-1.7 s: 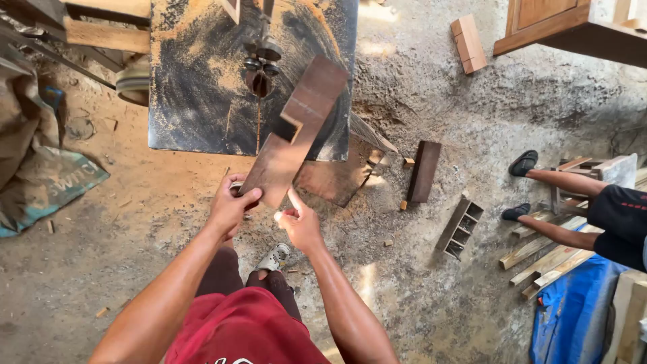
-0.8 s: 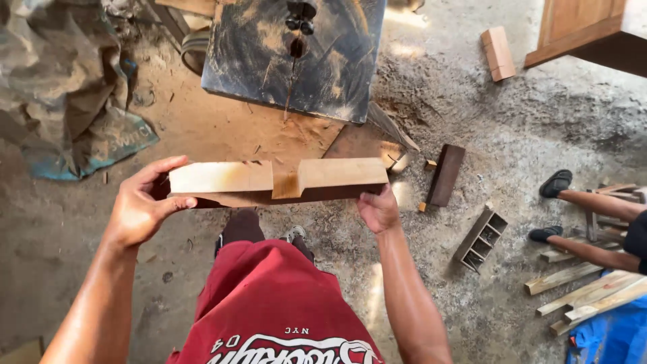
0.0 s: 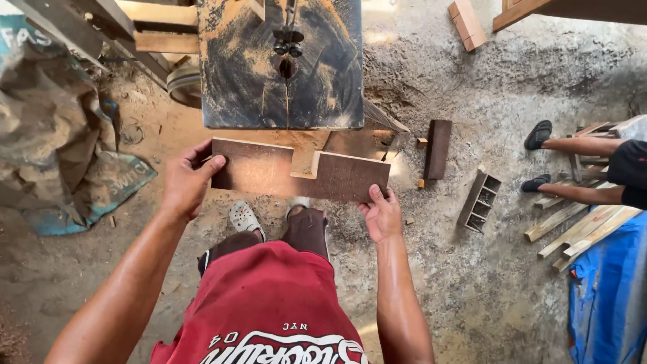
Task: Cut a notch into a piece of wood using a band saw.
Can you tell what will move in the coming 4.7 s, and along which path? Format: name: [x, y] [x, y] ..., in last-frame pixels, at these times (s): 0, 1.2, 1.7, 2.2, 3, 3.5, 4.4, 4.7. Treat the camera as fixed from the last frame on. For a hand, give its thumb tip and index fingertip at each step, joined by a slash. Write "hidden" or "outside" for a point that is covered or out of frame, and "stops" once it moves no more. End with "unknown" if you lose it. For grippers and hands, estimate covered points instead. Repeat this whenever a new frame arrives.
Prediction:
notched dark wooden block: [300, 177] [310, 119] [309, 98] [305, 70] [305, 62] stops
left hand: [222, 160]/[217, 140] [246, 113]/[237, 91] [267, 118]/[241, 66] [267, 90]/[247, 36] [270, 83]/[250, 31] stops
right hand: [375, 187]/[375, 179] [365, 127]/[368, 118] [348, 136]/[356, 83] [353, 98]/[355, 47] [356, 92]/[355, 42] stops

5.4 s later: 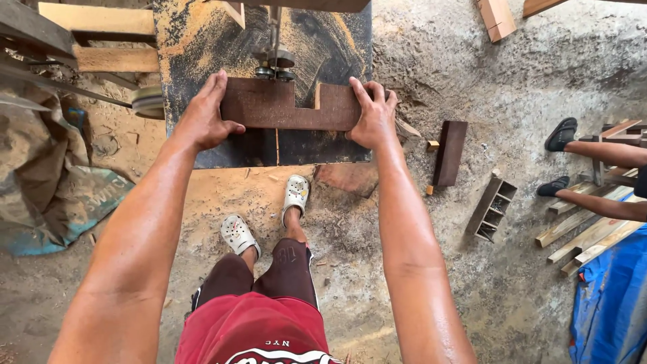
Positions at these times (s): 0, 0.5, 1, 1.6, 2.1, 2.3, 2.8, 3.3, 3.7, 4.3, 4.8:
right hand: [349, 140]/[352, 80] [351, 139]/[354, 79] [350, 137]/[353, 76] [350, 135]/[353, 77] [351, 136]/[357, 74] [352, 135]/[357, 73] [352, 135]/[358, 72] [337, 132]/[350, 69] stops

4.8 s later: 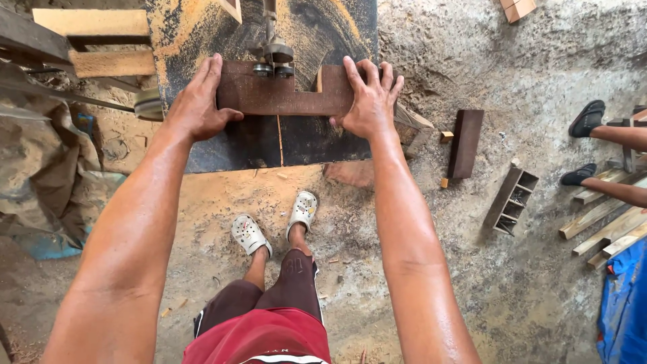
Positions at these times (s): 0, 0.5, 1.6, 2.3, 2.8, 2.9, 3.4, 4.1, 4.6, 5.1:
left hand: [241, 118]/[215, 52] [243, 116]/[216, 48] [242, 114]/[216, 47] [242, 113]/[218, 45] [242, 111]/[218, 42] [242, 110]/[218, 41] [242, 108]/[217, 41] [242, 106]/[218, 36] [241, 104]/[216, 32] [241, 100]/[216, 30]

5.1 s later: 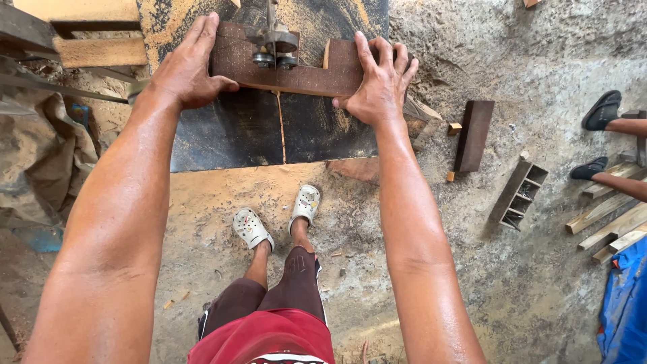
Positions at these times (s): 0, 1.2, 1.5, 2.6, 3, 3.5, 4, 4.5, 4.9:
notched dark wooden block: [287, 69] [289, 69] [289, 70] [290, 65] [290, 63] [290, 61] [291, 57] [341, 76] [322, 149]
square dark wooden offcut: hidden hidden hidden hidden hidden hidden hidden [209, 27] [190, 25]
left hand: [237, 89]/[210, 11] [238, 86]/[213, 8] [236, 87]/[213, 7] [238, 85]/[214, 7] [239, 84]/[215, 5] [237, 83]/[215, 2] [238, 78]/outside [215, 59]/outside [197, 170]/[192, 156]
right hand: [335, 106]/[357, 36] [336, 107]/[360, 39] [335, 109]/[360, 40] [334, 106]/[361, 36] [336, 106]/[364, 34] [335, 103]/[364, 33] [336, 101]/[363, 29] [361, 128]/[394, 61] [346, 183]/[371, 130]

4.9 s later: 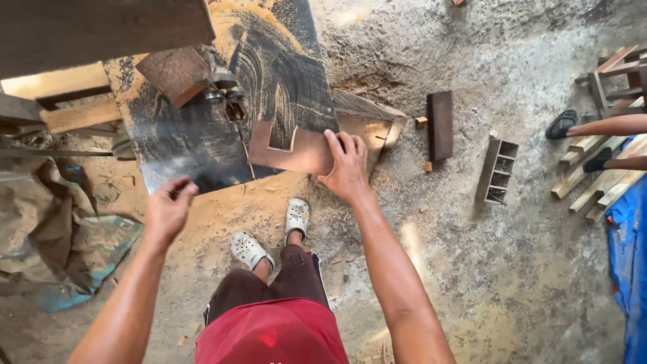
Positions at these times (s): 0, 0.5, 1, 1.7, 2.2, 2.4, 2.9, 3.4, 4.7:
notched dark wooden block: [293, 153] [276, 163] [267, 169] [230, 160] [230, 162] [231, 162] [232, 169] [237, 182] [229, 178]
left hand: [194, 188]/[188, 178] [239, 176]/[229, 169] [222, 194]/[205, 178] [194, 189]/[180, 176] [200, 179]/[162, 165] [203, 181]/[159, 158] [207, 189]/[163, 165] [212, 202]/[174, 183] [187, 183]/[164, 173]
right hand: [320, 178]/[329, 130] [301, 185]/[312, 132] [298, 183]/[333, 140] [274, 165]/[285, 125] [274, 167]/[286, 128] [275, 167]/[289, 130] [277, 173]/[291, 141] [284, 181]/[291, 151] [278, 168]/[284, 158]

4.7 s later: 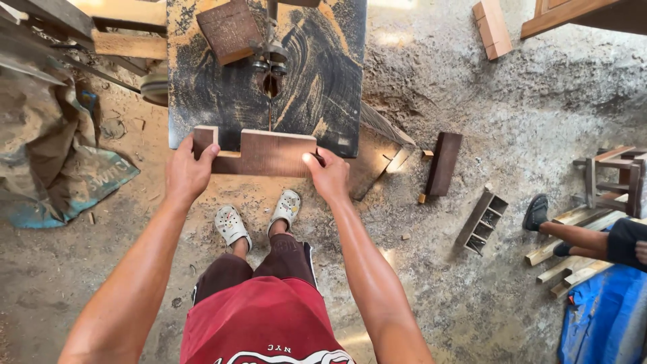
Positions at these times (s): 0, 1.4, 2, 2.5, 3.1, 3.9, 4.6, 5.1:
notched dark wooden block: [256, 154] [259, 95] [259, 93] [259, 92] [261, 91] [261, 90] stops
left hand: [216, 147]/[194, 132] [253, 115]/[212, 67] [255, 113]/[211, 65] [254, 111]/[211, 63] stops
right hand: [306, 157]/[312, 149] [303, 119]/[319, 101] [303, 118]/[320, 100] [303, 118]/[321, 100] [304, 118]/[324, 101] [307, 115]/[324, 99] stops

